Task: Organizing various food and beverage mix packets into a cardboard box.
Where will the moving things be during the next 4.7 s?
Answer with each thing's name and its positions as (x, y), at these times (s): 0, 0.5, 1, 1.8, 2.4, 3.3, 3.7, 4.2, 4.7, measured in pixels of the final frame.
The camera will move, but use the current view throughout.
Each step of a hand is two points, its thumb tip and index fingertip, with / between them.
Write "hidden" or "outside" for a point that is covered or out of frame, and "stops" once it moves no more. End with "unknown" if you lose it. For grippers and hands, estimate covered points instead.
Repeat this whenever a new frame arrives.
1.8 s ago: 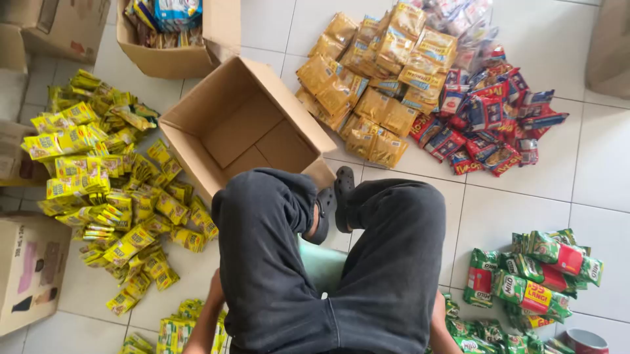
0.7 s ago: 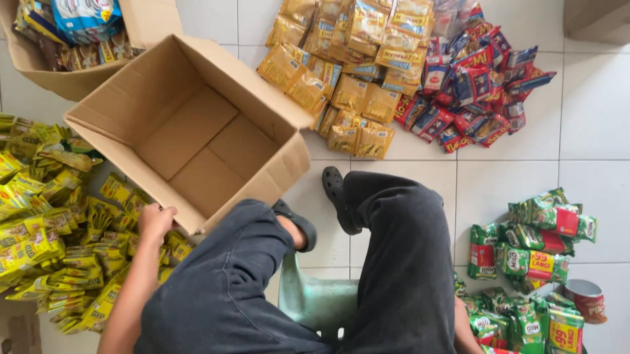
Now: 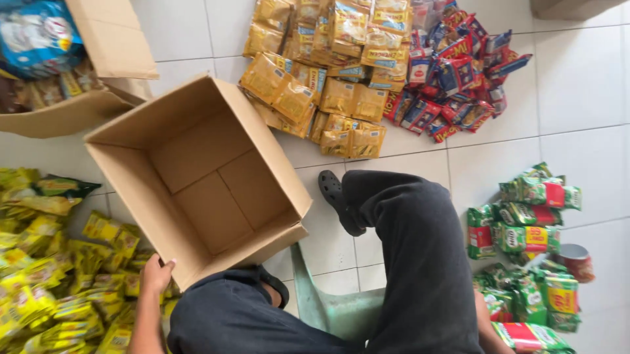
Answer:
bundle of gold Energen sachets: (352, 140) (352, 140) (356, 139) (372, 129) (214, 190) (245, 207) (248, 208) (252, 211) (252, 211)
left hand: (171, 260)/(166, 257) (250, 160)/(244, 156) (338, 144)/(327, 126) (351, 133)/(332, 119) (185, 195)/(173, 185) (234, 214)/(219, 210) (251, 219)/(232, 199) (245, 183)/(226, 170) (327, 130)/(321, 121)
right hand: (456, 293)/(455, 292) (422, 204)/(418, 199) (368, 146)/(384, 140) (391, 130)/(387, 124) (232, 169)/(236, 151) (251, 199)/(241, 175) (259, 208)/(243, 190) (285, 172)/(280, 165) (389, 135)/(385, 135)

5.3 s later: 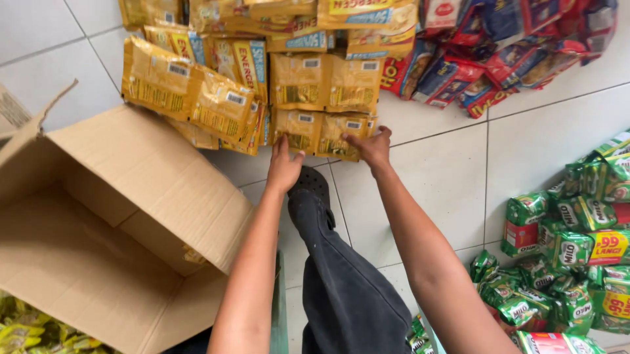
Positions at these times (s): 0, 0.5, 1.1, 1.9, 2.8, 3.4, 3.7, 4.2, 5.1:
bundle of gold Energen sachets: (323, 135) (330, 189) (97, 341) (168, 228) (179, 238) (166, 242) stops
bundle of gold Energen sachets: (190, 93) (190, 93) (190, 93) (190, 93) (190, 93) (190, 93) (190, 93) (168, 82) outside
left hand: (301, 152)/(282, 135) (289, 177)/(274, 167) outside/(59, 311) (144, 234)/(131, 222) (197, 262)/(168, 240) (207, 263)/(173, 251) (192, 274)/(144, 266) (131, 66)/(80, 39) outside
right hand: (346, 134)/(373, 129) (332, 189)/(340, 171) outside/(86, 334) (189, 224)/(155, 202) (202, 250)/(182, 230) (328, 234)/(328, 209) (337, 193)/(339, 177) (218, 122)/(228, 116) (64, 234)/(85, 206)

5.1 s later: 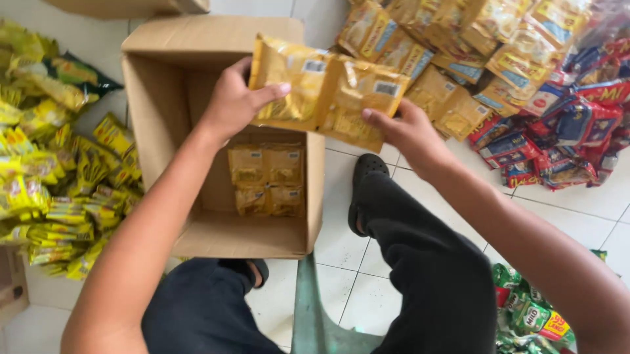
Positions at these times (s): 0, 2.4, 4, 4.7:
bundle of gold Energen sachets: (328, 95) (284, 143) stops
bundle of gold Energen sachets: (369, 113) (369, 113) (369, 113) (384, 113)

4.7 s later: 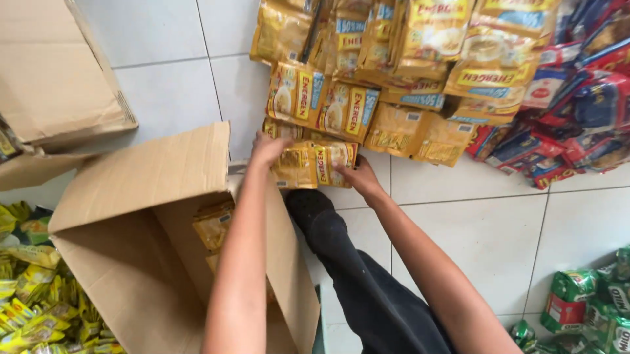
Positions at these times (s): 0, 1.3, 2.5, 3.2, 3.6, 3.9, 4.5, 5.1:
bundle of gold Energen sachets: (313, 164) (353, 314) (218, 189) (197, 190) (210, 203) (177, 221) (184, 237) (184, 237)
gold and blue Energen sachet pack: (335, 106) (335, 106) (335, 106) (335, 106) (335, 106) (335, 106) (335, 106) (321, 153)
left hand: (278, 132)/(240, 134) (302, 340)/(250, 256) (178, 201)/(172, 184) (206, 223)/(190, 193) (212, 233)/(200, 195) (194, 257)/(168, 221) (326, 178)/(302, 149) (318, 162)/(310, 148)
right hand: (336, 163)/(343, 161) (440, 271)/(427, 225) (251, 171)/(257, 157) (210, 216)/(211, 176) (209, 219)/(217, 178) (191, 262)/(199, 227) (431, 204)/(431, 190) (419, 168)/(432, 159)

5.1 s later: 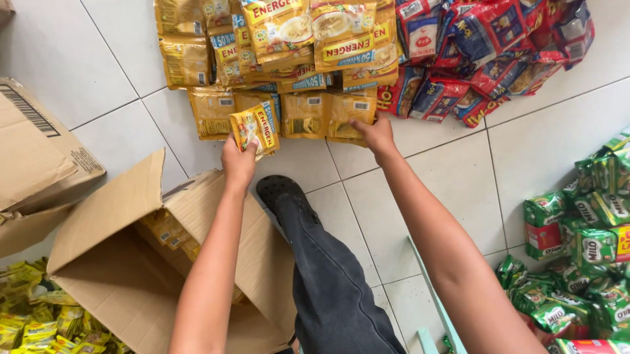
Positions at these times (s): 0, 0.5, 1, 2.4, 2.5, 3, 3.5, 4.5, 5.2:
bundle of gold Energen sachets: (328, 116) (328, 116) (348, 122) (318, 180) (332, 180) (376, 143) (367, 153) (241, 306) (257, 299)
left hand: (256, 138)/(247, 128) (231, 133)/(192, 109) (329, 130)/(300, 106) (313, 215)/(307, 185) (323, 210)/(315, 178) (360, 158)/(354, 145) (358, 153)/(347, 140) (225, 318)/(203, 313) (261, 300)/(247, 290)
right hand: (355, 119)/(369, 107) (361, 122)/(373, 115) (370, 124)/(386, 114) (347, 179)/(351, 158) (341, 185)/(348, 158) (411, 158)/(410, 146) (396, 139)/(381, 138) (249, 299)/(252, 276) (285, 310)/(269, 300)

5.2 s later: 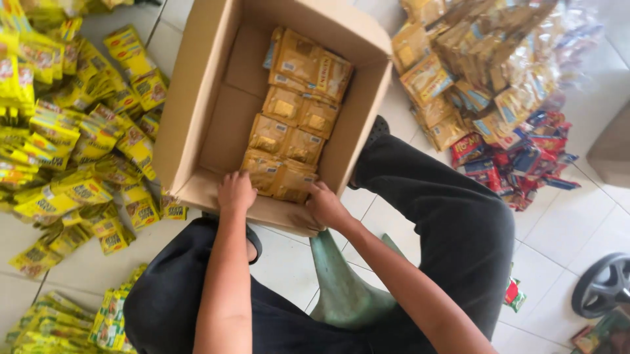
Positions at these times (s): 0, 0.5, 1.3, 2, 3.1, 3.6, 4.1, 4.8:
open brown cardboard box: (274, 113) (274, 113) (249, 69) (356, 161) (246, 74) (254, 42) (250, 72) (293, 58)
pale green plastic stool: (349, 290) (349, 290) (316, 258) (387, 278) hidden hidden hidden hidden
left hand: (256, 190)/(246, 173) (267, 177)/(246, 161) (232, 158)/(226, 156) (261, 263)/(241, 233) (234, 169)/(205, 149) (229, 143)/(211, 128) (240, 165)/(208, 163) (338, 135)/(327, 137)
right hand: (315, 198)/(307, 182) (463, 291)/(468, 269) (434, 305)/(421, 298) (436, 310)/(436, 299) unknown

